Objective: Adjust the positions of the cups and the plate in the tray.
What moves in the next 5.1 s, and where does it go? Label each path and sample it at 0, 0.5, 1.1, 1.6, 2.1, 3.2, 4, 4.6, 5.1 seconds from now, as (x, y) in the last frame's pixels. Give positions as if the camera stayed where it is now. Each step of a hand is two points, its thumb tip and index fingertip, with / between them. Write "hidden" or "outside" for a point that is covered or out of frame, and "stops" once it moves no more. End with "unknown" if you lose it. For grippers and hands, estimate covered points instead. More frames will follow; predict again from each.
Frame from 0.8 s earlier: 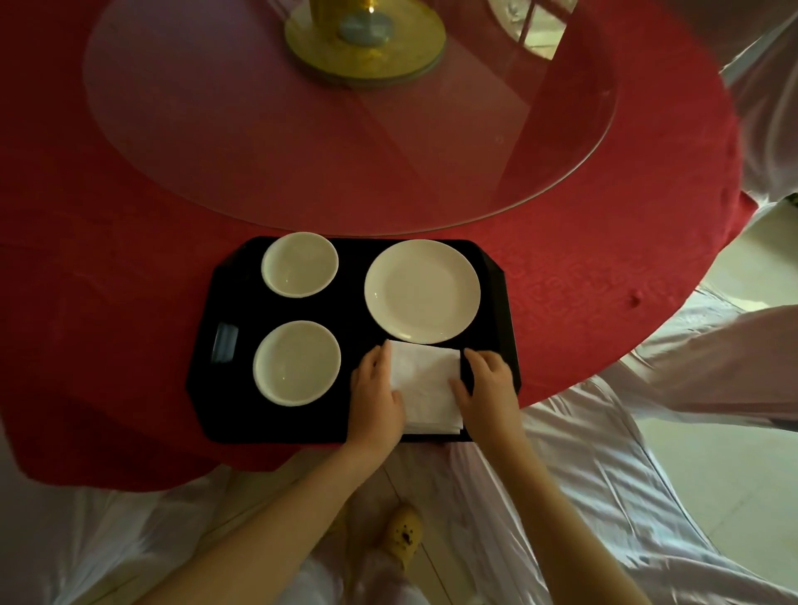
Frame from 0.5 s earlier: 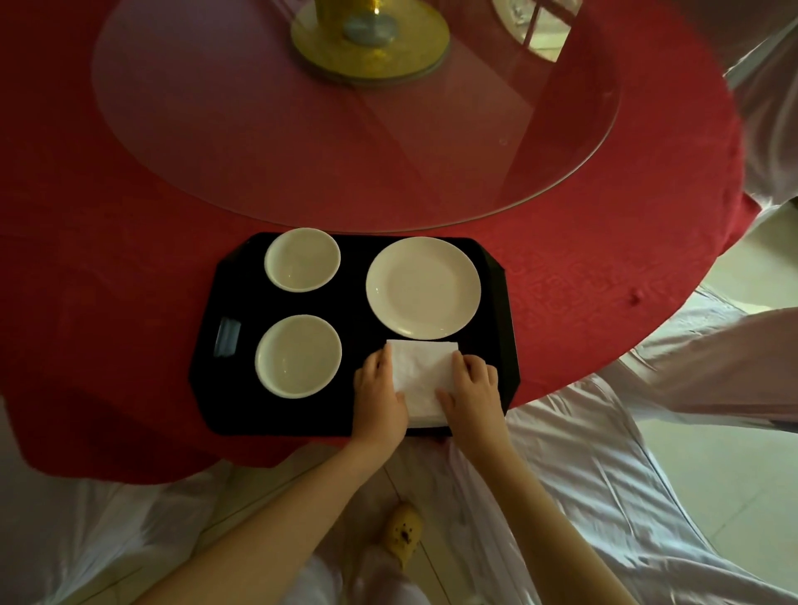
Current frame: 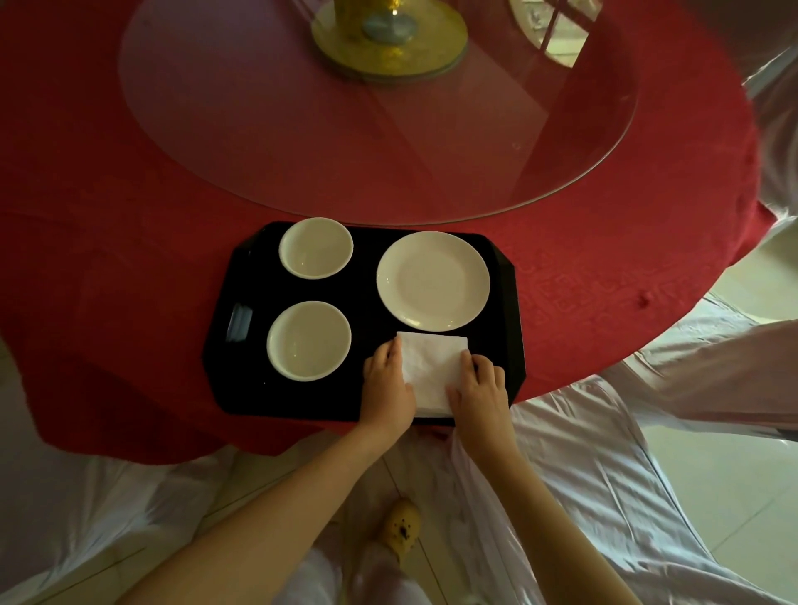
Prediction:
left hand: (401, 378)/(392, 331) (296, 356)/(279, 307) (295, 377)/(269, 329) (280, 359)/(275, 311) (235, 278)/(231, 236) (279, 260)/(289, 224) (254, 293)/(263, 267) (265, 350)/(271, 326) (281, 275)/(276, 242)
right hand: (455, 387)/(467, 351) (384, 351)/(385, 302) (338, 376)/(343, 313) (317, 378)/(340, 322) (370, 291)/(375, 261) (314, 286)/(344, 238) (343, 284)/(349, 249) (353, 335)/(333, 319) (361, 268)/(359, 252)

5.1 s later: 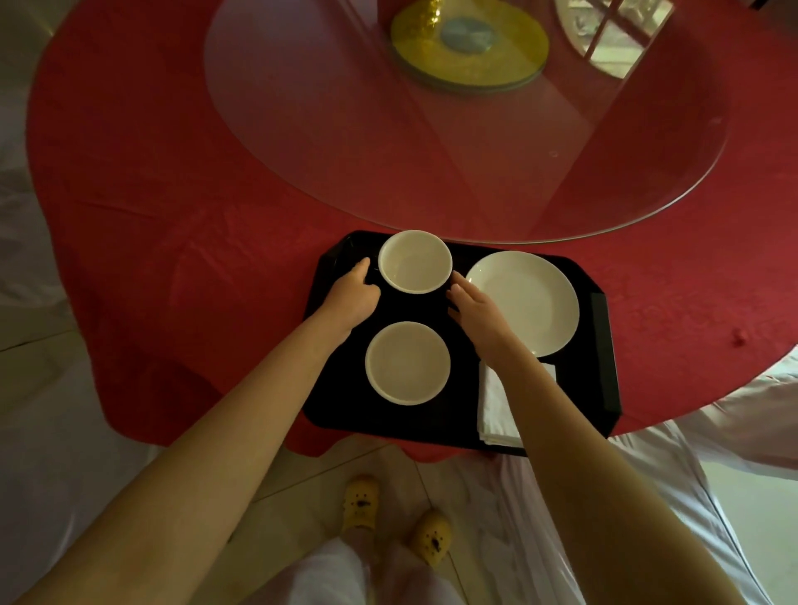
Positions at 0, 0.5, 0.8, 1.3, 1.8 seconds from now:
left hand: (372, 290)/(365, 254) (388, 312)/(393, 284) (519, 364)/(518, 345) (510, 419)/(516, 371) (510, 411)/(512, 366)
right hand: (454, 287)/(448, 269) (519, 312)/(517, 293) (546, 351)/(555, 326) (536, 356)/(542, 339) (543, 376)/(560, 341)

